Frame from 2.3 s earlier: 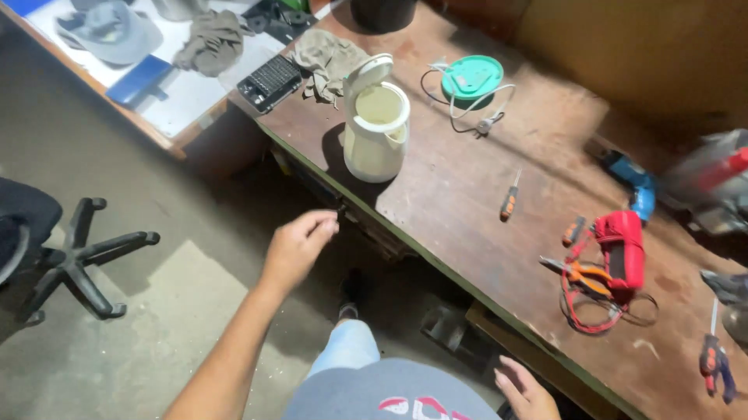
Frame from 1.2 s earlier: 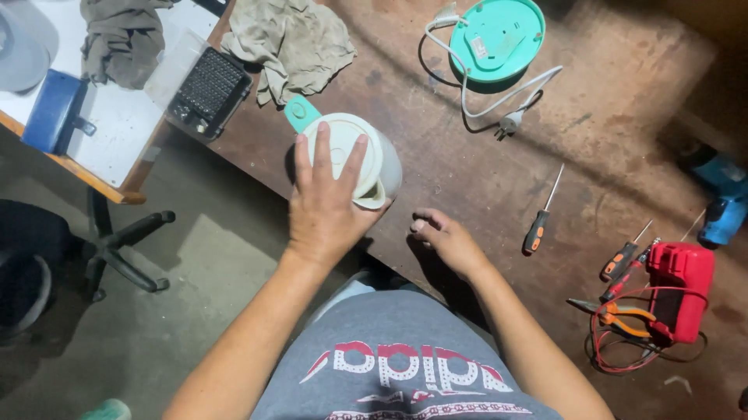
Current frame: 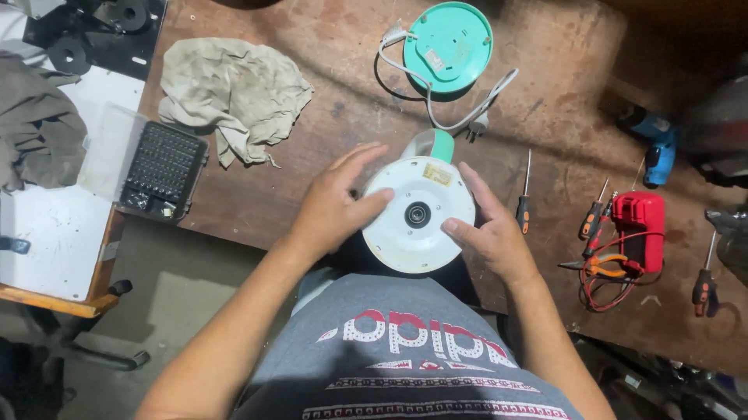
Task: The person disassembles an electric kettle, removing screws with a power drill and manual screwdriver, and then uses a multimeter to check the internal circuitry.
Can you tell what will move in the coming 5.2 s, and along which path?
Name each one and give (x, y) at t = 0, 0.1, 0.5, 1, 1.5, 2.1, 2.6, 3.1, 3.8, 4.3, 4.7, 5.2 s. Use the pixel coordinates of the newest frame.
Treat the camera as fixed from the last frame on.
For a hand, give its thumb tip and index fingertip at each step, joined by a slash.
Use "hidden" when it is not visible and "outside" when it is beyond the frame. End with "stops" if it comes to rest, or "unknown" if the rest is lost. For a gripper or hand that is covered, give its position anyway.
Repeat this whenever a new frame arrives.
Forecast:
white electric kettle with green handle: (418, 210) (414, 205) (423, 209) (442, 208) (458, 217) (455, 219) (457, 216) (453, 214) stops
round white kettle bottom cover: (417, 215) (413, 211) (423, 214) (443, 214) (471, 227) (472, 230) (473, 227) (469, 224) (468, 225) (464, 224) (458, 222) (458, 222)
blue cordless drill: (654, 134) (654, 134) (652, 135) (679, 121) (614, 256) (583, 277) (589, 266) (587, 261) (590, 266) (592, 266) (599, 257) (572, 259)
left hand: (380, 184)/(377, 145) (410, 198)/(408, 146) (418, 198)/(415, 149) (431, 194)/(435, 145) (455, 223)/(472, 147) (454, 225)/(484, 159) (456, 220)/(485, 156) (453, 218)/(483, 155) (450, 217)/(482, 157) (445, 216)/(481, 166) (449, 218)/(479, 174) (457, 180)/(462, 177)
right hand: (445, 225)/(468, 164) (455, 216)/(472, 162) (631, 159)/(655, 155) (655, 153)/(670, 160) (621, 300)/(617, 252) (592, 319)/(610, 284) (602, 306)/(634, 282) (603, 313)/(615, 247) (603, 317)/(617, 253) (601, 315)/(623, 255) (601, 305)/(636, 256) (580, 303)/(610, 254)

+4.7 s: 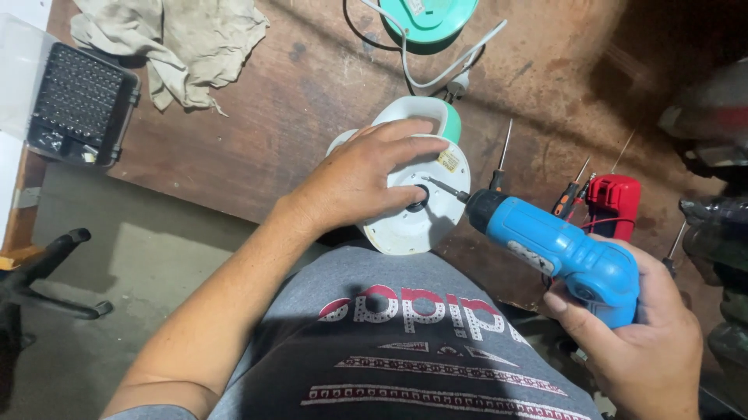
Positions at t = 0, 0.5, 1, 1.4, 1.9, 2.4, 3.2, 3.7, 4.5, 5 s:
white electric kettle with green handle: (401, 183) (402, 183) (400, 182) (399, 184) (397, 181) (401, 185) (385, 165) (379, 156) (384, 129) (387, 124)
round white kettle bottom cover: (415, 196) (412, 196) (412, 194) (411, 194) (410, 193) (408, 194) (384, 171) (377, 163) (382, 135) (389, 130)
blue cordless drill: (561, 249) (523, 246) (500, 238) (492, 235) (503, 232) (510, 237) (551, 199) (470, 175) (477, 145) (477, 145)
round green kettle base with cord: (427, 12) (427, 12) (427, 12) (427, 12) (427, 12) (427, 12) (427, 12) (427, 12) outside outside
small metal screw: hidden hidden hidden hidden hidden (419, 176) (382, 151) hidden hidden hidden
left hand: (405, 191)/(443, 141) (413, 146)/(423, 144) (415, 144)/(425, 137) (420, 148)/(422, 148) (415, 151)/(418, 159) (412, 182)/(425, 172) (370, 148)/(378, 147) (357, 135)/(367, 137) (363, 109)/(368, 107) (369, 75)/(376, 71)
right hand: (556, 299)/(602, 249) (534, 295)/(575, 244) (520, 299)/(562, 226) (530, 304)/(557, 222) (528, 292)/(559, 226) (526, 282)/(565, 226) (536, 234)/(539, 223) (464, 189)/(459, 197) outside (393, 99)/(391, 87)

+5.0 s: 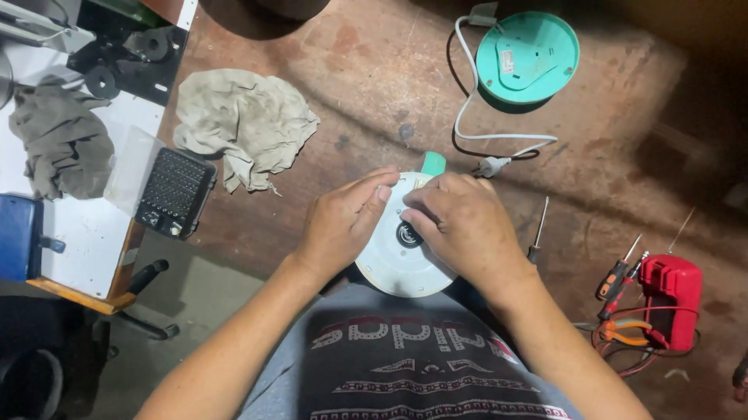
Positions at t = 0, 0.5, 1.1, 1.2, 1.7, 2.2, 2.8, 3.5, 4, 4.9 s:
white electric kettle with green handle: (408, 230) (420, 233) (419, 234) (422, 232) (421, 235) (424, 236) (426, 253) stops
round white kettle bottom cover: (409, 234) (421, 239) (418, 240) (421, 239) (421, 242) (425, 239) (439, 267) (450, 271) (453, 270) (454, 267)
blue cordless drill: (494, 251) (494, 251) (494, 251) (494, 251) (494, 251) (494, 264) (601, 382) (524, 390) (493, 401) (539, 382)
small metal screw: hidden (417, 203) (432, 95) hidden hidden hidden hidden hidden hidden hidden
left hand: (392, 190)/(400, 182) (407, 206)/(415, 191) (444, 96)/(434, 99) (450, 83)/(441, 85) (419, 104)/(410, 104) (415, 287)/(409, 196) (421, 322)/(435, 249) (431, 320)/(445, 250) (429, 311)/(445, 245) (434, 311)/(445, 238)
right hand: (414, 208)/(413, 197) (420, 210)/(432, 213) (453, 198)/(455, 175) (450, 211)/(455, 182) (479, 230)/(484, 196) (468, 275)/(502, 275) outside/(628, 376) outside/(576, 385) outside/(533, 396) outside/(585, 378)

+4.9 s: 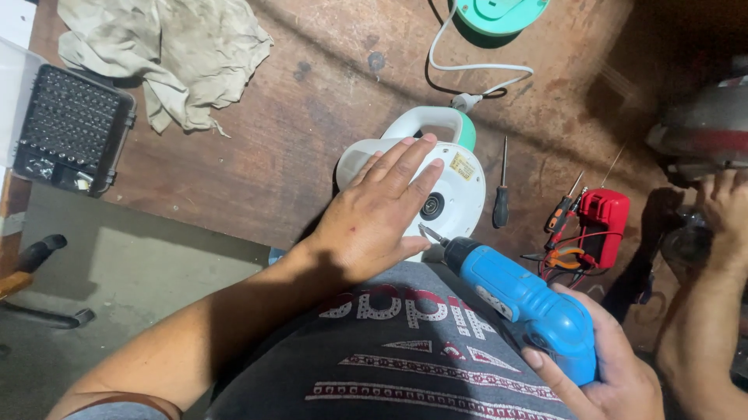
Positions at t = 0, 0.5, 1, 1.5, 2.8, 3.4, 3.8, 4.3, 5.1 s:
white electric kettle with green handle: (408, 188) (408, 189) (408, 188) (408, 192) (405, 196) (398, 160) (388, 163) (387, 160) (422, 175)
round white kettle bottom cover: (430, 205) (432, 205) (431, 206) (426, 206) (411, 208) (398, 162) (386, 166) (386, 163) (423, 178)
blue cordless drill: (528, 301) (517, 304) (512, 307) (504, 313) (540, 217) (497, 193) (474, 194) (463, 196) (463, 196)
long black and orange screwdriver: (501, 192) (501, 192) (501, 192) (501, 192) (501, 192) (501, 192) (501, 192) (499, 188) (527, 255)
small metal screw: hidden hidden hidden hidden (393, 197) outside outside hidden hidden
left hand: (424, 247)/(440, 166) (421, 247)/(441, 167) (416, 248)/(438, 170) (410, 249)/(431, 170) (402, 204)/(396, 194) outside (440, 151)/(442, 93) (410, 153)/(405, 101) (439, 178)/(439, 125)
right hand: (535, 355)/(566, 292) (529, 363)/(559, 285) (528, 370)/(550, 286) (519, 378)/(540, 294) (536, 247)/(535, 239) (489, 215)/(487, 203) (472, 207)/(464, 204) (494, 197)/(511, 184) (542, 272)/(528, 254)

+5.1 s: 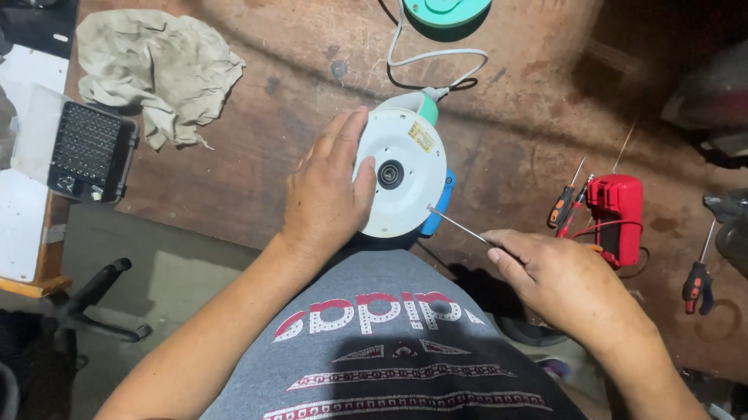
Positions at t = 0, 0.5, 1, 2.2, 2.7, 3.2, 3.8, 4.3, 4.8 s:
white electric kettle with green handle: (389, 171) (353, 194) (343, 192) (342, 183) (343, 187) (338, 189) (343, 193) (345, 177) (313, 191)
round white kettle bottom cover: (390, 175) (410, 210) (404, 208) (375, 222) (375, 225) (371, 227) (375, 230) (347, 183) (313, 192)
long black and orange screwdriver: (485, 241) (463, 258) (446, 254) (384, 319) (371, 340) (356, 318) (405, 299) (417, 246) (385, 169)
left hand: (367, 162)/(358, 109) (417, 183)/(420, 155) (419, 194)/(415, 159) (391, 240)/(414, 202) (386, 257)/(405, 217) (377, 266)/(394, 222) (385, 256)/(398, 210) (352, 200)/(368, 146) (308, 222)/(280, 141)
right hand: (497, 257)/(490, 241) (458, 262)/(455, 255) (447, 259)/(436, 249) (379, 331)/(374, 295) (370, 330)/(359, 291) (352, 318)/(336, 293) (401, 289)/(389, 264) (400, 234)/(410, 212) (362, 171)/(357, 151)

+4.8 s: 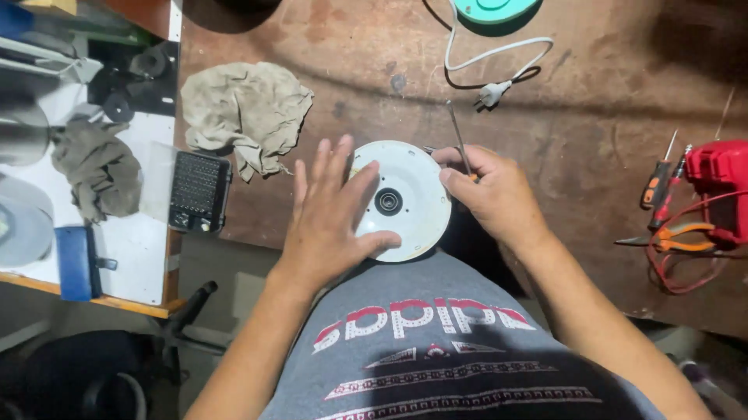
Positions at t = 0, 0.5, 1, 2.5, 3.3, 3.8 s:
white electric kettle with green handle: (388, 201) (408, 191) (415, 194) (422, 193) (396, 185) (406, 188)
round white kettle bottom cover: (388, 202) (414, 192) (422, 195) (449, 198) (398, 185) (384, 180)
long black and orange screwdriver: (469, 169) (512, 194) (524, 232) (558, 196) (504, 197) (475, 188)
left hand: (399, 229)/(367, 157) (438, 227)/(439, 138) (443, 227)/(449, 141) (466, 237)/(468, 143) (468, 231)/(433, 125) (409, 186)/(397, 98)
right hand: (444, 174)/(437, 156) (504, 180)/(498, 160) (522, 256)/(516, 222) (584, 217)/(561, 203) (499, 211)/(493, 187) (450, 202)/(449, 156)

